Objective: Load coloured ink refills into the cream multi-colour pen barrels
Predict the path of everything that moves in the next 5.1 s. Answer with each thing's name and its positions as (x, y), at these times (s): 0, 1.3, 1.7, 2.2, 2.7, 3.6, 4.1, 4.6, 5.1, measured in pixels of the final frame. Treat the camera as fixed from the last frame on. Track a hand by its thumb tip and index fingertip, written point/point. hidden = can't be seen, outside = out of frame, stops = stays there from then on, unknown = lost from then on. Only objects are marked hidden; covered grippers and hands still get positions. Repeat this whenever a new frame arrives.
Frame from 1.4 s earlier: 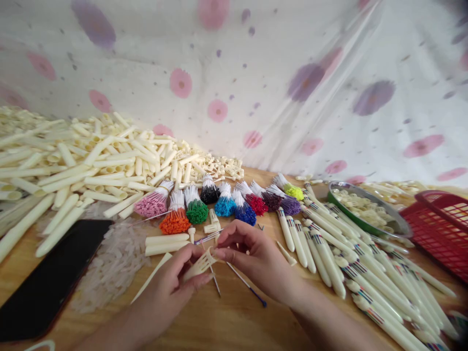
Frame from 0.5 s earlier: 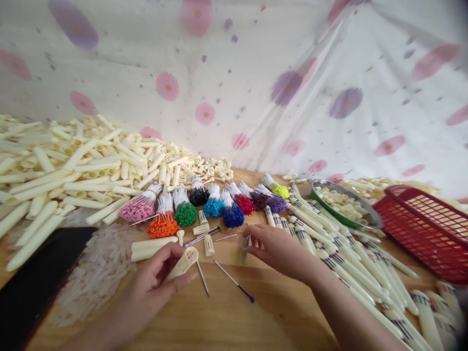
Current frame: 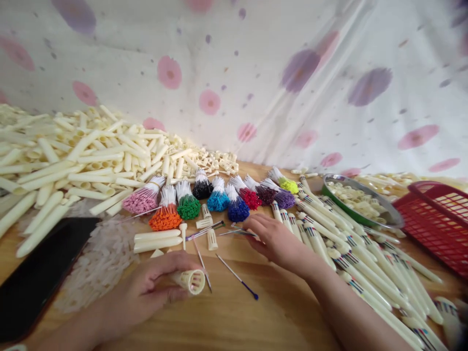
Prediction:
cream multi-colour pen barrel: (187, 280) (196, 281) (194, 275) (193, 275) (169, 243) (141, 237) (145, 235) (141, 235) (167, 258)
teal tweezers: (250, 234) (228, 286) (232, 273) (234, 272) (246, 238) hidden hidden hidden hidden
orange ink refill: hidden hidden hidden hidden hidden hidden hidden (166, 223) (207, 270)
left hand: (190, 289)/(202, 275) (193, 282)/(210, 272) (194, 282)/(207, 261) (195, 284)/(200, 274) (181, 245)/(172, 247) (146, 214)/(148, 225) (151, 216)/(149, 223) (151, 214)/(150, 221) (187, 263)/(185, 260)
right hand: (249, 234)/(245, 236) (244, 284)/(233, 292) (238, 272)/(236, 280) (238, 273)/(233, 271) (249, 241)/(254, 243) (164, 208)/(173, 221) (166, 209)/(173, 222) (177, 232)/(189, 246) (226, 273)/(252, 287)

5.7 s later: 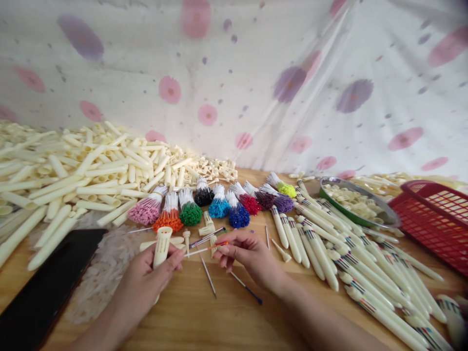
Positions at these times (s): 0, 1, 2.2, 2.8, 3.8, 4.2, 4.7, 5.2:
cream multi-colour pen barrel: (161, 252) hidden (195, 280) (187, 279) (202, 295) (202, 294) (203, 287) (200, 285)
teal tweezers: hidden hidden hidden (247, 245) (238, 301) (239, 299) (238, 290) (238, 286)
orange ink refill: (199, 252) (227, 246) (217, 265) (196, 287) (213, 306) (214, 305) hidden hidden
right hand: (219, 250)/(215, 246) (238, 237)/(231, 241) (221, 265)/(214, 268) (253, 249)/(252, 239) (262, 302)/(248, 302) (260, 300)/(246, 304) (254, 303)/(246, 302) (258, 292)/(250, 294)

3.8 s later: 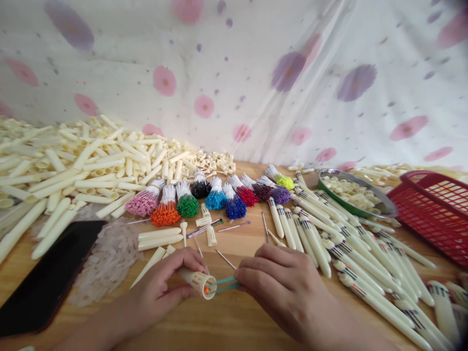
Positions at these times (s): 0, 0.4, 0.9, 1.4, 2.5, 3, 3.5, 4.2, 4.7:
cream multi-colour pen barrel: (196, 280) (197, 279) (198, 273) (195, 271) (162, 245) (167, 245) (177, 263) (185, 265) (182, 259)
teal tweezers: (228, 284) (228, 283) (229, 274) (228, 270) hidden (255, 237) (255, 237) (255, 237) (251, 244)
green ink refill: hidden hidden hidden hidden hidden (182, 201) (211, 290) (205, 282) (193, 270)
left hand: (195, 284)/(200, 276) (197, 285)/(201, 275) (201, 278)/(200, 270) (201, 274)/(196, 268) (172, 246)/(167, 243) (174, 248)/(172, 244) (179, 262)/(176, 260) (183, 264)/(183, 262) (177, 260)/(178, 256)
right hand: (250, 284)/(238, 285) (248, 283)/(237, 287) (243, 286)/(237, 285) (247, 275)/(240, 278) unknown

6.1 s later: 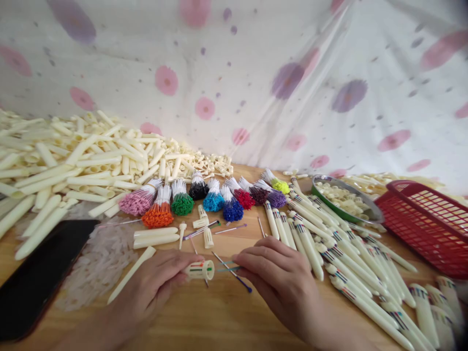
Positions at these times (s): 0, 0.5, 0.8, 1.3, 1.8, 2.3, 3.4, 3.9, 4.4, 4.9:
cream multi-colour pen barrel: (195, 270) (196, 270) (195, 273) (198, 273) (196, 271) (194, 278) (196, 278) (164, 243) (160, 240) (167, 243)
teal tweezers: (232, 269) (229, 269) (227, 270) (226, 271) (223, 273) (228, 281) (229, 277) (245, 243) (248, 250) (248, 250)
left hand: (182, 273)/(200, 261) (185, 273)/(201, 260) (184, 274)/(202, 262) (185, 275)/(201, 261) (188, 275)/(201, 261) (185, 277)/(199, 267) (190, 283)/(201, 265) (168, 246)/(167, 237) (161, 245)/(160, 235) (167, 249)/(168, 239)
right hand: (242, 270)/(233, 264) (237, 270)/(229, 268) (242, 273)/(229, 268) (242, 272)/(229, 270) (236, 274)/(225, 272) (245, 287)/(228, 280) (243, 278)/(230, 271) (240, 241)/(245, 241) (199, 194)/(202, 185) (215, 185)/(216, 188)

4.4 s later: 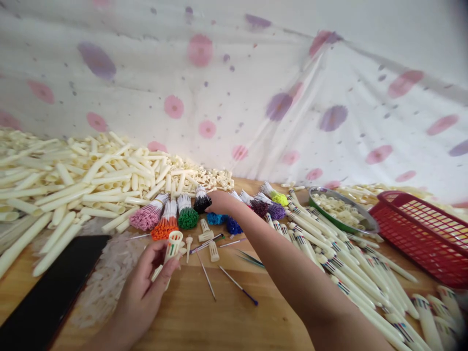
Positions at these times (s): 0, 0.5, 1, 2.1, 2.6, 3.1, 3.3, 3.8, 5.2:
cream multi-colour pen barrel: (171, 253) (178, 256) (189, 262) (202, 277) (187, 267) (190, 278) (192, 284) (186, 279) (186, 271)
teal tweezers: (252, 259) (252, 259) (252, 259) hidden (248, 251) (245, 258) (235, 270) (228, 273) (224, 271)
black ink refill: hidden hidden (234, 253) (220, 274) (207, 279) (195, 284) (197, 293) (195, 286) (199, 277)
left hand: (173, 258)/(171, 248) (179, 261)/(178, 252) (186, 268)/(194, 253) (197, 284)/(209, 269) (189, 273)/(191, 264) (194, 285)/(193, 275) (194, 289)/(196, 279) (174, 275)/(180, 275) (177, 270)/(183, 268)
right hand: (204, 207)/(206, 199) (219, 199)/(220, 202) (258, 247)/(262, 259) (220, 275)/(226, 286) (247, 253)/(249, 251) (244, 260)/(240, 254) (242, 277)/(232, 272) (237, 278)/(234, 284) (228, 275)/(229, 287)

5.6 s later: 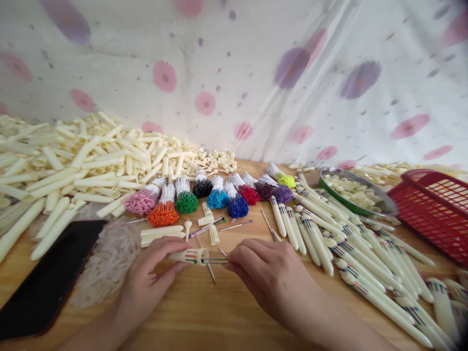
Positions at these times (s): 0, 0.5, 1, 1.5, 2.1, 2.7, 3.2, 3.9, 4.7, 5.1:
cream multi-colour pen barrel: (187, 256) (196, 263) (180, 252) (176, 245) (178, 244) (176, 242) (174, 240) (192, 248) (198, 261) (199, 262)
teal tweezers: (222, 261) (229, 261) (240, 234) (249, 227) stops
light blue ink refill: hidden hidden hidden hidden hidden hidden hidden (238, 242) (232, 250) (233, 253)
left hand: (183, 260)/(189, 248) (188, 270)/(202, 253) (184, 254)/(181, 246) (180, 247)/(180, 236) (180, 249)/(181, 238) (180, 247)/(180, 236) (177, 242)/(178, 236) (181, 253)/(194, 236) (186, 261)/(202, 248) (186, 265)/(204, 248)
right hand: (233, 262)/(234, 272) (239, 262)/(236, 264) (248, 233)/(249, 234) (210, 198)/(217, 189) (218, 185)/(221, 183) (222, 191)/(223, 189) unknown

